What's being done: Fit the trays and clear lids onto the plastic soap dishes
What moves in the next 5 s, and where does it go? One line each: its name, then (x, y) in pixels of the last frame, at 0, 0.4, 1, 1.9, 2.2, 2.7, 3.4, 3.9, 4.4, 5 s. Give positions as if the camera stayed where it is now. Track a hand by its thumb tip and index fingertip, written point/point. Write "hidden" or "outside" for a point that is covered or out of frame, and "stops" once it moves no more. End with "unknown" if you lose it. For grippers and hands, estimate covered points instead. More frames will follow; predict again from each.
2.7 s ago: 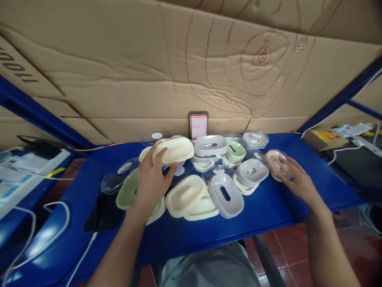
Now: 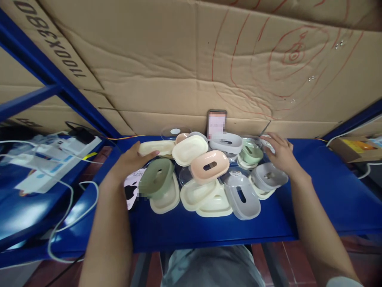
grey slotted soap tray: (242, 195) (242, 195) (242, 195) (242, 195) (242, 195) (243, 195) (250, 206) (242, 202) (242, 202) (227, 223)
cream soap dish base: (215, 204) (215, 204) (215, 204) (215, 204) (215, 204) (215, 204) (220, 226) (219, 226) (219, 226) (205, 229)
grey slotted soap tray: (269, 176) (269, 176) (269, 176) (269, 176) (273, 180) (279, 173) stops
clear lid with sticker: (276, 163) (276, 163) (276, 163) (303, 184) (313, 186) stops
grey slotted soap tray: (269, 146) (273, 147) (274, 148) stops
clear lid with sticker: (271, 142) (276, 145) (282, 146) (294, 148) stops
right hand: (264, 147)/(259, 138) (270, 151)/(274, 141) (271, 152)/(269, 149) (306, 197)/(302, 184) (283, 194)/(280, 180) (257, 209)/(253, 194) (261, 232)/(256, 221) (246, 226)/(243, 209) (246, 226)/(243, 209) (249, 248)/(239, 234)

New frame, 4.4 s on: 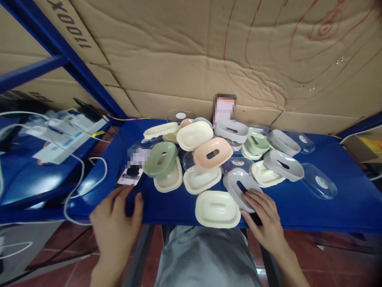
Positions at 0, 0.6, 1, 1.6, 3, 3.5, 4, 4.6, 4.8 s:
grey slotted soap tray: (242, 189) (226, 206) (217, 206) (216, 210) (215, 210) (273, 197) (366, 194) stops
cream soap dish base: (218, 209) (203, 210) (217, 208) (215, 209) hidden hidden hidden hidden hidden
clear lid with sticker: (236, 163) (236, 163) (236, 163) (236, 163) (215, 207) (275, 194) (368, 191) stops
cream soap dish base: (266, 175) (266, 175) (266, 175) (266, 175) (266, 175) (266, 175) (266, 175) (248, 179) (231, 191)
left hand: (141, 195)/(135, 186) (202, 224)/(204, 214) (200, 222)/(206, 211) (202, 224)/(206, 216) (203, 227)/(202, 205) (201, 223)/(200, 201) (200, 218)/(206, 206) (202, 220)/(209, 208) (207, 223)/(216, 209)
right hand: (244, 212)/(242, 196) (244, 231)/(236, 217) (237, 229)/(224, 220) (242, 208)/(233, 192) (227, 227)/(215, 220) (276, 215)/(295, 202) (347, 195)/outside (241, 210)/(235, 192) (264, 195)/(266, 177)

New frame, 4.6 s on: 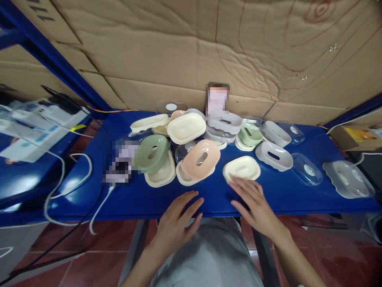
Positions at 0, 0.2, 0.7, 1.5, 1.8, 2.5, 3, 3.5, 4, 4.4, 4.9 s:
peach slotted soap tray: (202, 159) (202, 159) (202, 159) (202, 159) (202, 159) (207, 159) (226, 158) (267, 160) stops
grey slotted soap tray: (274, 156) (274, 156) (242, 178) (217, 194) (216, 194) (215, 196) (215, 196) (219, 196) (217, 198) (218, 198) (323, 148)
cream soap dish base: (242, 170) (225, 183) (217, 193) (216, 195) (216, 194) (216, 194) (216, 194) hidden hidden hidden hidden
clear lid with sticker: (184, 150) (184, 150) (184, 150) (184, 150) (184, 150) (189, 149) (192, 154) (219, 191) (218, 194) (219, 195) (326, 145)
left hand: (197, 211)/(203, 200) (202, 214)/(211, 201) (209, 210)/(206, 200) (203, 211)/(205, 197) (204, 210)/(205, 198) (188, 167)/(191, 149) (187, 171)/(190, 154) (202, 209)/(211, 192) (207, 215)/(211, 201) (206, 212)/(211, 202) (202, 207)/(210, 197)
right hand: (235, 200)/(229, 183) (257, 184)/(259, 167) (252, 195)/(247, 186) (222, 212)/(216, 206) (223, 212)/(214, 207) (213, 178)/(202, 170) (229, 170)/(222, 165) (248, 199)/(239, 177) (228, 213)/(223, 196) (228, 212)/(222, 193) (309, 159)/(340, 144)

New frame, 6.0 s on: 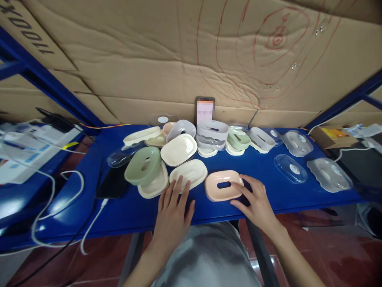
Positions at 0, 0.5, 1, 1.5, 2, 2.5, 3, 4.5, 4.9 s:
peach slotted soap tray: (224, 185) (212, 192) (209, 197) (205, 196) (204, 197) (227, 190) (289, 164) stops
cream soap dish base: (189, 175) (203, 207) (208, 197) (205, 196) hidden hidden hidden hidden hidden
clear lid with sticker: (291, 168) (291, 168) (291, 168) (247, 173) (206, 196) (229, 188) (291, 163) stops
green slotted soap tray: (143, 166) (143, 166) (143, 166) (143, 166) (143, 166) (143, 166) (143, 166) (210, 188) (204, 192)
cream soap dish base: (154, 185) (154, 185) (154, 185) (154, 185) (154, 185) (154, 185) (170, 194) (210, 189) (205, 191)
left hand: (190, 201)/(192, 183) (199, 213)/(207, 200) (198, 216)/(206, 205) (192, 210)/(194, 189) (192, 212)/(192, 188) (179, 205)/(177, 188) (175, 214)/(171, 216) (204, 209)/(203, 202) (159, 168)/(159, 156)
right hand: (234, 198)/(233, 185) (223, 208)/(217, 196) (247, 191)/(244, 174) (254, 188)/(250, 174) (218, 213)/(206, 202) (240, 206)/(232, 193) (243, 192)/(235, 179) (225, 199)/(218, 190) (221, 204)/(212, 195)

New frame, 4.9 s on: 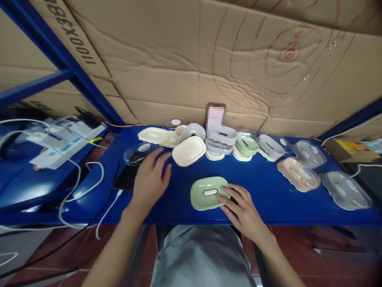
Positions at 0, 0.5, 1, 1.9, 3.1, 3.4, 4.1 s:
green slotted soap tray: (209, 193) (209, 192) (209, 192) (211, 191) (221, 188) (259, 177) (264, 175)
clear lid with sticker: (141, 153) (146, 154) (146, 160) (212, 188) (223, 186) (262, 174) (267, 173)
cream soap dish base: (189, 151) (189, 151) (189, 151) (189, 151) (189, 151) (189, 151) (208, 182)
left hand: (169, 166)/(170, 155) (146, 166)/(146, 158) (145, 170)/(141, 159) (205, 210)/(210, 191) (203, 195)/(209, 175) (183, 167)/(184, 160) (195, 179)/(196, 175)
right hand: (225, 207)/(217, 197) (224, 208)/(216, 197) (224, 208)/(217, 195) (223, 206)/(217, 190) (233, 201)/(231, 186) (263, 193)/(270, 177) (218, 195)/(207, 185)

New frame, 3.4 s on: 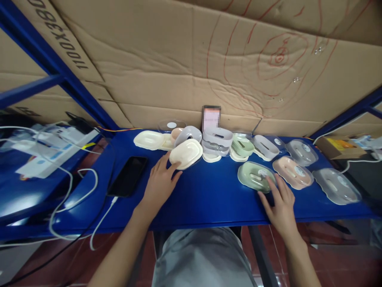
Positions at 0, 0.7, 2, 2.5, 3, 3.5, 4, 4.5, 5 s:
cream soap dish base: (186, 154) (206, 184) (200, 201) (204, 201) (195, 198) (201, 191) (201, 192) hidden hidden
grey slotted soap tray: (189, 134) (189, 134) (209, 183) (202, 186) (194, 199) (201, 192) (203, 192) (199, 194) (197, 193)
clear lid with sticker: hidden (188, 162) (188, 162) (188, 162) (188, 162) (204, 214) (204, 188) (200, 191) (198, 190)
left hand: (180, 170)/(181, 163) (192, 181)/(193, 177) (195, 199)/(200, 197) (196, 205)/(192, 188) (180, 179)/(185, 170) (176, 200)/(179, 209) (187, 203)/(185, 185) (189, 209)/(188, 189) (188, 208)/(186, 189)
right hand: (261, 193)/(266, 177) (216, 197)/(205, 187) (222, 195)/(215, 185) (214, 198)/(208, 191) (210, 213)/(199, 206) (212, 216)/(214, 203) (213, 205)/(203, 186) (208, 208)/(196, 194) (206, 211)/(195, 194)

